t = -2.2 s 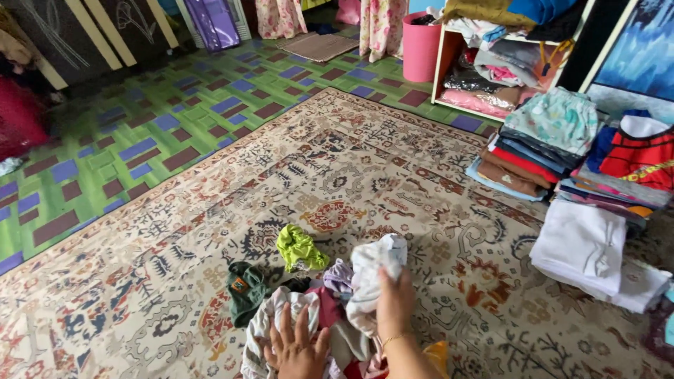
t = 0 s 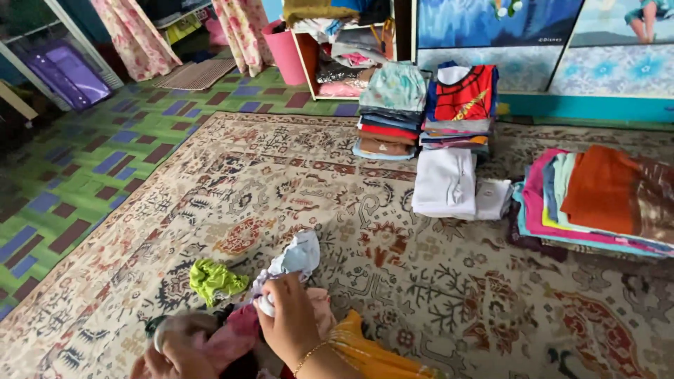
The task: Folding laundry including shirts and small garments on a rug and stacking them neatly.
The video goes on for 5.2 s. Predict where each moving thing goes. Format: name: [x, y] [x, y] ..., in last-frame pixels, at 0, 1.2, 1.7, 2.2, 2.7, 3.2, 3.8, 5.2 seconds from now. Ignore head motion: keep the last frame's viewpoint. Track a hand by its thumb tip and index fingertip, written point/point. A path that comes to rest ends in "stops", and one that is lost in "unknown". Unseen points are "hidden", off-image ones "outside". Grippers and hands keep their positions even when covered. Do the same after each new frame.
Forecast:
lavender patterned underwear: [256, 292] [592, 293] [543, 295] [545, 304] [590, 276] [539, 320] [594, 325] [606, 249]
small white underwear with pastel print: hidden [582, 353] [509, 312] [522, 326] [453, 241] [447, 282] stops
larger crumpled white printed garment: [184, 331] [538, 278] [524, 270] [513, 268] [425, 232] [401, 255] stops
left hand: [169, 323]/[205, 325] [518, 321]/[506, 278] [543, 355]/[510, 284] [525, 337]/[531, 283] [474, 264]/[457, 227] [529, 331]/[515, 312] [524, 312]/[523, 306] [565, 240]/[555, 230]
right hand: [257, 303]/[266, 293] [586, 334]/[580, 302] [525, 321]/[530, 302] [564, 324]/[570, 289] [642, 282]/[614, 265] [568, 304]/[559, 302] [646, 294]/[625, 296] outside

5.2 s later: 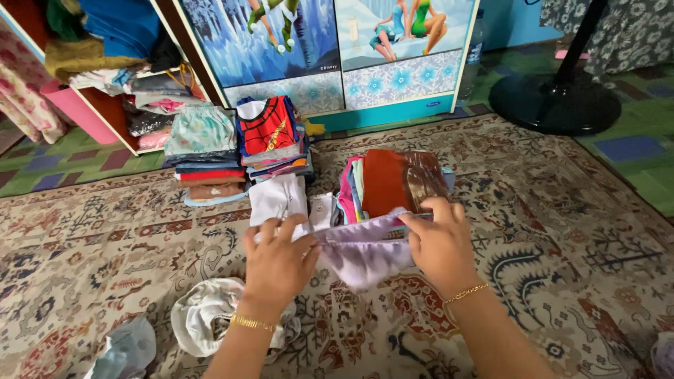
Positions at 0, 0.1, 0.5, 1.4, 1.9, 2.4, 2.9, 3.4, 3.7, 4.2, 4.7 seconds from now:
lavender patterned underwear: [363, 251] [359, 236] [369, 296] [382, 313] [382, 314] [370, 302] [377, 329] [368, 304] [359, 312] [396, 313] [391, 321]
left hand: [325, 257]/[319, 249] [317, 265]/[314, 253] [328, 341]/[331, 327] [345, 318]/[334, 315] [337, 319]/[331, 302] [336, 323]/[310, 297] [330, 341]/[320, 313] [324, 318]/[310, 292] [319, 316]/[322, 300] [374, 324]/[380, 300] [377, 333]/[378, 310]
right hand: [412, 236]/[400, 221] [407, 243]/[395, 229] [422, 326]/[404, 312] [407, 296]/[416, 279] [415, 310]/[422, 302] [410, 334]/[406, 314] [378, 285]/[383, 264] [381, 268]/[380, 256] [376, 316]/[373, 309] [380, 275]/[379, 275] [393, 309]/[398, 278]

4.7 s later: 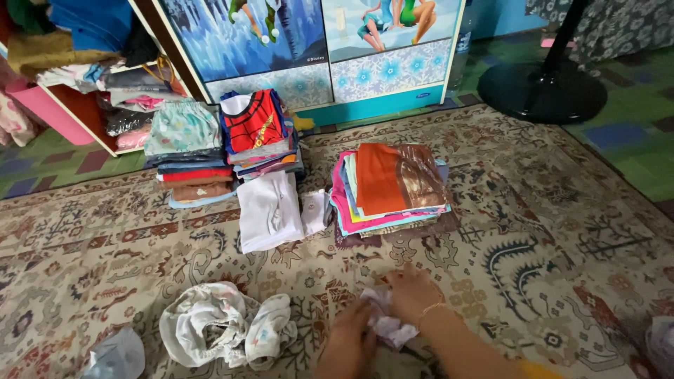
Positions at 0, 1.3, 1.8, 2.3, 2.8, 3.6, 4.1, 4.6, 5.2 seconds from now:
lavender patterned underwear: [388, 319] [375, 319] [353, 301] [473, 237] [660, 325] [610, 267] [542, 267] [538, 269] [582, 289]
small stack of folded purple underwear: [661, 342] [661, 342] [661, 342] [661, 342] [661, 342] [618, 302] [524, 279] [514, 283] [560, 302]
left hand: [373, 332]/[374, 309] [341, 299]/[345, 298] [341, 296]/[347, 294] [463, 244]/[462, 237] [649, 305]/[624, 291] [632, 273]/[585, 266] [541, 275]/[512, 249] [574, 292]/[546, 264] [508, 255]/[484, 225]
right hand: [389, 306]/[393, 274] [383, 300]/[379, 293] [376, 278]/[368, 285] [518, 239]/[518, 230] outside [670, 282]/[670, 281] [583, 277]/[622, 271] [570, 285]/[576, 263] [531, 245]/[553, 219]

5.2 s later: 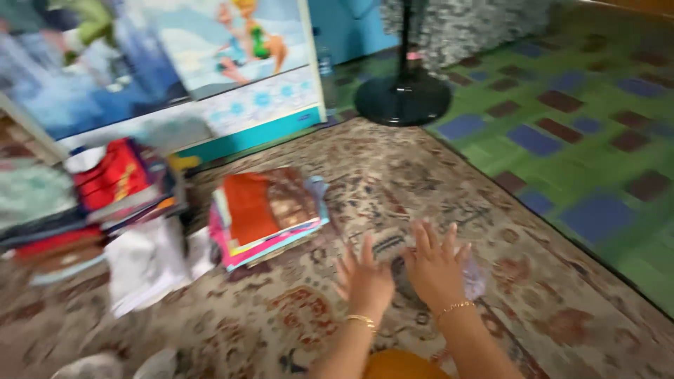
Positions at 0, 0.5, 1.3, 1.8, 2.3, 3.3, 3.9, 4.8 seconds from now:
small white underwear with pastel print: [156, 366] [156, 366] [166, 334] [224, 324] [199, 319] [219, 351] [212, 342] [176, 332]
left hand: [386, 263]/[364, 238] [159, 365]/[147, 335] [169, 334]/[180, 326] [210, 354]/[198, 323] [189, 338]/[189, 316] [225, 355]/[228, 348] [205, 367]/[200, 362] [176, 339]/[167, 335]
right hand: [403, 250]/[417, 222] [222, 313]/[231, 280] [204, 343]/[219, 312] [281, 310]/[296, 298] [251, 303]/[261, 295] [281, 341]/[270, 334] [287, 305]/[288, 302] [261, 297]/[264, 295]

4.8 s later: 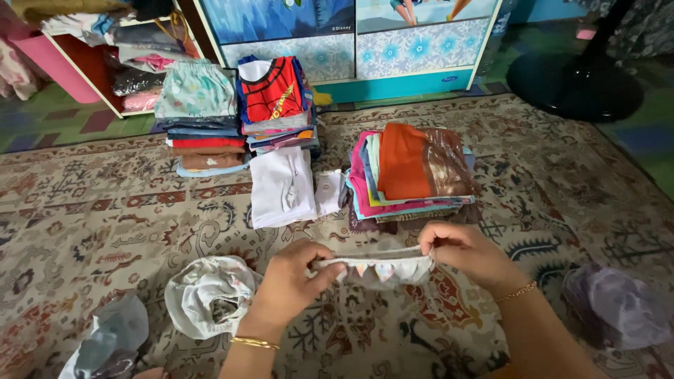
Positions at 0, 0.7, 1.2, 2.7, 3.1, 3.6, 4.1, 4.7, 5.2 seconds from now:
small white underwear with pastel print: [379, 270] [376, 292] [358, 268] [357, 271] [360, 279] [350, 283] [351, 285] [349, 276] [365, 261]
left hand: [342, 272]/[331, 264] [330, 271]/[321, 242] [346, 280]/[347, 259] [336, 282]/[335, 260] [397, 310]/[379, 265] [336, 281]/[323, 278] [337, 291]/[325, 279] [333, 268]/[326, 267] [355, 251]/[350, 242]
right hand: [426, 257]/[429, 255] [419, 260]/[417, 242] [389, 255]/[385, 222] [379, 273]/[400, 249] [386, 268]/[396, 251] [361, 266]/[359, 246] [357, 279]/[370, 261] [362, 271]/[370, 258] [394, 254]/[390, 234]

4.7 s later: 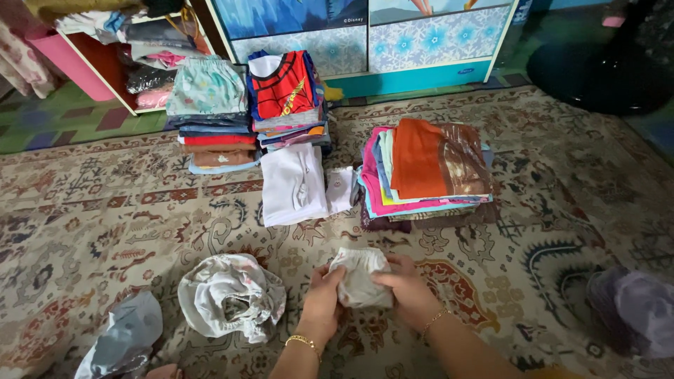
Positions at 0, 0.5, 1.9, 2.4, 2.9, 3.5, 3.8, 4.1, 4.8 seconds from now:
small white underwear with pastel print: [360, 277] [377, 262] [601, 300] [595, 304] [645, 310] [645, 310] [645, 310] hidden hidden
left hand: [344, 270]/[337, 268] [366, 254]/[362, 244] [639, 308]/[628, 281] [609, 313]/[605, 280] [529, 280]/[521, 249] [316, 278]/[315, 259] [321, 289]/[318, 266] [327, 293]/[327, 274] [219, 291]/[221, 292]
right hand: [373, 274]/[382, 260] [407, 259]/[404, 237] outside [626, 278]/[639, 272] [580, 253]/[617, 231] [351, 288]/[364, 248] [343, 306]/[351, 267] [347, 309]/[349, 273] [241, 336]/[241, 296]

